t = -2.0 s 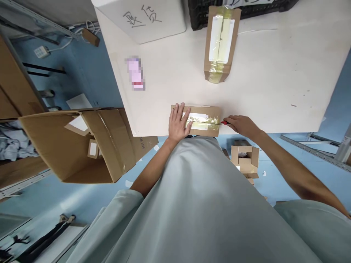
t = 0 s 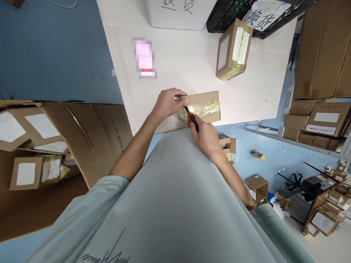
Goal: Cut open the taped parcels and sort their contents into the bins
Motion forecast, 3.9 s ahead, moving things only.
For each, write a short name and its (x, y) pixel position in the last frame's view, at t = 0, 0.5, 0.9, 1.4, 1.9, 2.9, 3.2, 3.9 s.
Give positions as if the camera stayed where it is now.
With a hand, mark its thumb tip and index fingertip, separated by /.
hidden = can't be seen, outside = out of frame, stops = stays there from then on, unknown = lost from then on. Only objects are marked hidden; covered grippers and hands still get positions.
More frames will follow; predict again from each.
red and black utility knife: (192, 118) (202, 129) (229, 119) (224, 115) (224, 115) (223, 118) (233, 113) (236, 96)
left hand: (186, 101)/(188, 97) (186, 100)/(187, 94) (220, 114)/(225, 110) (216, 114)/(218, 112) (215, 115)/(218, 111) (215, 113)/(216, 110) (213, 114)/(214, 110) (178, 121)/(179, 99)
right hand: (193, 124)/(192, 118) (203, 134)/(199, 124) (230, 123)/(226, 117) (226, 118)/(223, 112) (226, 118)/(224, 111) (227, 127)/(223, 120) (234, 116)/(230, 109) (229, 105)/(229, 97)

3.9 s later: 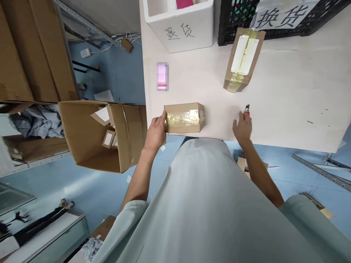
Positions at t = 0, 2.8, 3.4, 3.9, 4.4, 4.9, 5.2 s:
taped cardboard parcel: (184, 118) (205, 116) (207, 115) (208, 117) (207, 119) (208, 118) (207, 116)
red and black utility knife: (247, 111) (246, 118) stops
left hand: (163, 128)/(165, 109) (192, 113)/(192, 123) (195, 135)/(196, 117) (196, 141)/(199, 122) (194, 140)/(186, 117) (206, 121)/(213, 113) (204, 119)/(207, 120)
right hand: (235, 120)/(239, 111) (226, 112)/(230, 111) (232, 96)/(234, 108) (218, 127)/(219, 120) (225, 136)/(227, 120) stops

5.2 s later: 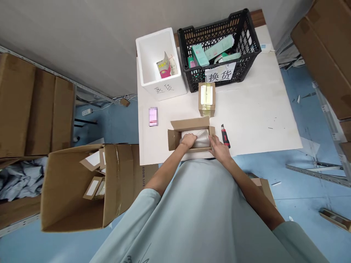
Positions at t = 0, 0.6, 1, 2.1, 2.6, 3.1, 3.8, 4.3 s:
taped cardboard parcel: (191, 136) (193, 136) (191, 138) (169, 143) (186, 140) (191, 142) (189, 138) (188, 136)
white foam wrapping sheet: (199, 138) (198, 137) (199, 133) (169, 97) (165, 103) stops
left hand: (192, 141)/(194, 142) (185, 143)/(191, 142) (181, 140)/(189, 136) (163, 103)/(165, 92) (177, 114)/(175, 100) (172, 145)/(177, 141) (184, 145)/(181, 138) (187, 145)/(182, 138)
right hand: (211, 150)/(208, 137) (209, 149)/(210, 135) (199, 144)/(204, 128) (174, 113)/(177, 95) (203, 135)/(205, 130) (201, 153)/(213, 137) (197, 151)/(197, 134) (196, 150)/(197, 135)

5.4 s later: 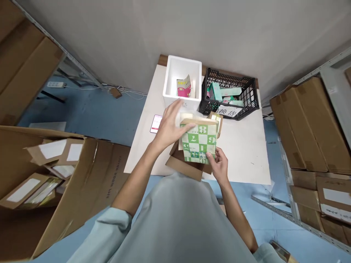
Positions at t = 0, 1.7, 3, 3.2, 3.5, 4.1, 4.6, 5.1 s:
green and white checkered book: (199, 141) (200, 148) (200, 145) (200, 142) (193, 142) (193, 149) (198, 148) (205, 145)
left hand: (196, 127)/(191, 107) (197, 141)/(199, 141) (193, 150)/(188, 142) (198, 150)/(193, 140) (197, 154)/(194, 140) (195, 158)/(193, 146) (189, 150)/(191, 144) (189, 149)/(192, 141)
right hand: (207, 152)/(207, 148) (209, 148)/(206, 144) (208, 149)/(207, 149) (202, 151)/(203, 150) (188, 159)/(192, 151) (197, 158)/(193, 156) (214, 153)/(212, 158) (224, 153)/(224, 158)

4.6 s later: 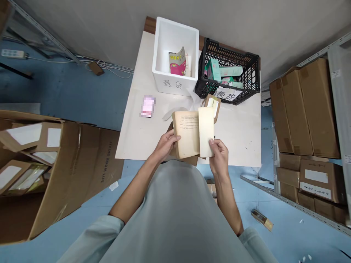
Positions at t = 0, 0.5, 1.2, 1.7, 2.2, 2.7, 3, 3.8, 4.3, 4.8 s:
white foam wrapping sheet: (184, 104) (184, 104) (184, 104) (184, 104) (184, 104) (184, 101) (185, 89) (196, 122) (190, 139) (180, 139)
green and white checkered book: (193, 134) (201, 132) (190, 121) (190, 116) (181, 53) (169, 68) stops
left hand: (183, 136)/(186, 129) (184, 135)/(187, 126) (189, 117)/(191, 113) (181, 103)/(178, 97) (165, 37)/(160, 31) (185, 105)/(180, 106) (191, 89)/(187, 94) (201, 122)/(197, 124) (188, 136)/(189, 136) (177, 137)/(180, 133)
right hand: (211, 139)/(209, 145) (222, 139)/(222, 145) (198, 126)/(199, 131) (197, 104)/(198, 108) (201, 47)/(196, 55) unknown

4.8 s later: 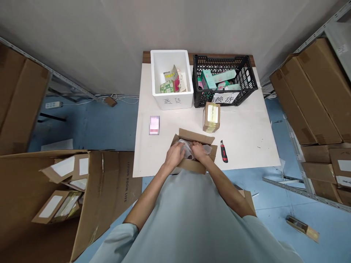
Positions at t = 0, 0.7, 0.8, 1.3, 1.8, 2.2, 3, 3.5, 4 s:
taped cardboard parcel: (193, 152) (191, 150) (192, 150) (211, 171) (246, 219) outside hidden hidden hidden
white foam wrapping sheet: (187, 150) (191, 149) (192, 149) (219, 174) (271, 242) outside hidden hidden hidden
left hand: (184, 149)/(186, 144) (175, 143)/(177, 143) (178, 145)/(178, 143) (203, 164)/(204, 155) (263, 227)/(258, 210) outside (239, 203)/(234, 196) (207, 146)/(206, 144) (209, 123)/(202, 122)
right hand: (191, 149)/(189, 148) (207, 155)/(205, 154) (205, 157)/(205, 154) (233, 198)/(230, 187) outside/(269, 257) outside (245, 202)/(240, 196) (223, 149)/(221, 149) (219, 115)/(219, 114)

